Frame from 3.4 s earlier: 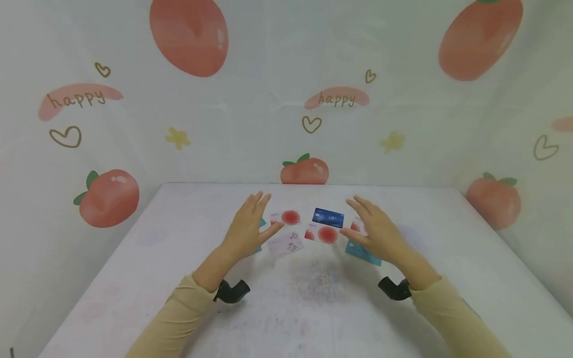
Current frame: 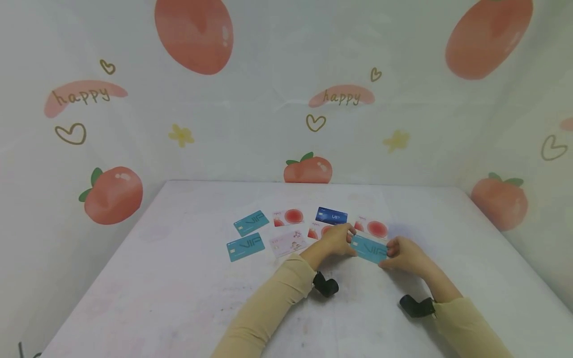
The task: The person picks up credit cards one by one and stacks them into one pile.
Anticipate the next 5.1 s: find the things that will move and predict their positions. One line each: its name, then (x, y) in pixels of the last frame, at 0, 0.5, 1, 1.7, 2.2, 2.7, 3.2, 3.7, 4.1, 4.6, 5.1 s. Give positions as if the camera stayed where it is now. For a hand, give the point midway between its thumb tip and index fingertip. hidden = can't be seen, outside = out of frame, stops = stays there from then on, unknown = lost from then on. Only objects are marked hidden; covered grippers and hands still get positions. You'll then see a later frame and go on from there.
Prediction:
teal VIP card: (369, 249) (367, 247) (365, 241) (360, 241) (352, 242) (339, 244) (325, 247) (314, 252) (311, 257) (310, 262) (310, 265)
left hand: (355, 246) (353, 243) (348, 237) (343, 240) (335, 243) (322, 244) (308, 248) (297, 255) (293, 261) (293, 266) (292, 269)
right hand: (384, 259) (383, 256) (379, 250) (374, 248) (365, 246) (352, 248) (338, 249) (327, 255) (323, 259) (323, 265) (322, 268)

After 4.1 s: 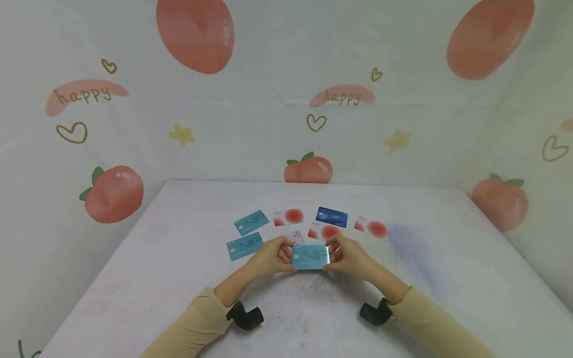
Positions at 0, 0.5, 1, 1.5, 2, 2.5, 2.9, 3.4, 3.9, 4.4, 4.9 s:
left hand: (293, 260) (293, 266) (292, 268) (292, 269) (293, 270) (293, 269) (292, 269) (292, 269) (293, 264) (301, 258) (316, 247)
right hand: (323, 259) (323, 265) (322, 268) (323, 269) (323, 269) (323, 269) (323, 270) (323, 270) (325, 265) (330, 258) (344, 251)

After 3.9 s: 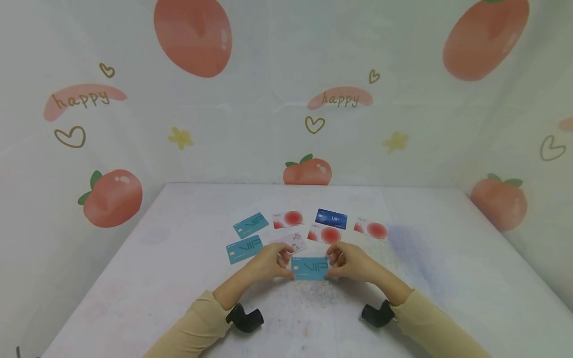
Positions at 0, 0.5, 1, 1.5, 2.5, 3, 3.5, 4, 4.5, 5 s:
left hand: (292, 266) (301, 260) (315, 249) (329, 235) (351, 224) (356, 224) (359, 226) (360, 227) (359, 224) (357, 221)
right hand: (325, 267) (329, 260) (344, 252) (368, 242) (384, 235) stops

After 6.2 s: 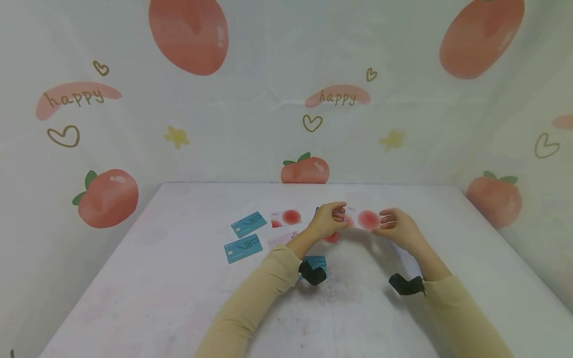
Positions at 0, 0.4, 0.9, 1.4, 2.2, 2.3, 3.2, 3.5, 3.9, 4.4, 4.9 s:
pink card with red circle: (363, 219) (360, 220) (357, 224) (352, 227) (341, 234) (340, 235) (322, 243) (318, 246) (313, 247) (310, 251) (309, 254)
left hand: (347, 215) (344, 217) (339, 221) (335, 226) (323, 232) (323, 233) (306, 243) (301, 246) (297, 248) (293, 252) (292, 257)
right hand: (375, 223) (373, 225) (370, 227) (365, 230) (354, 236) (352, 237) (335, 246) (329, 249) (324, 248) (321, 252) (321, 256)

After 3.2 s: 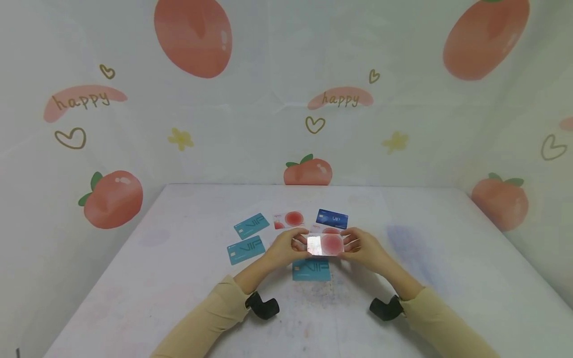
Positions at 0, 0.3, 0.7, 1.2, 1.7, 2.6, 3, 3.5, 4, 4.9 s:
pink card with red circle: (325, 245) (320, 247) (315, 249) (312, 252) (311, 256) (310, 260) (311, 261) (310, 264) stops
left hand: (308, 245) (303, 248) (299, 250) (295, 254) (294, 258) (293, 263) (293, 265) (293, 267) stops
right hand: (337, 247) (332, 250) (326, 250) (324, 254) (324, 258) (324, 264) (323, 265) (324, 268) stops

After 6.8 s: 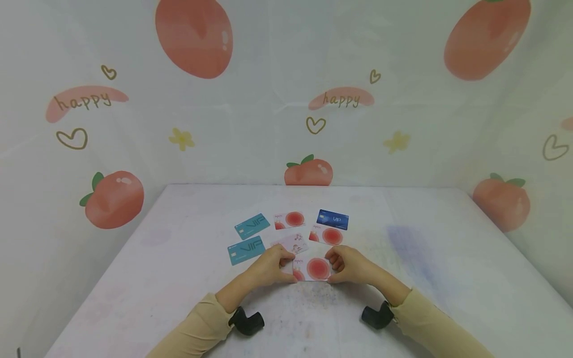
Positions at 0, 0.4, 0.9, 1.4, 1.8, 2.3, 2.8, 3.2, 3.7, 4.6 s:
left hand: (294, 271) (294, 271) (294, 271) (295, 260) (297, 254) (300, 246) (304, 236) (310, 233) stops
right hand: (324, 274) (324, 273) (323, 270) (325, 262) (327, 256) (332, 251) (339, 243) stops

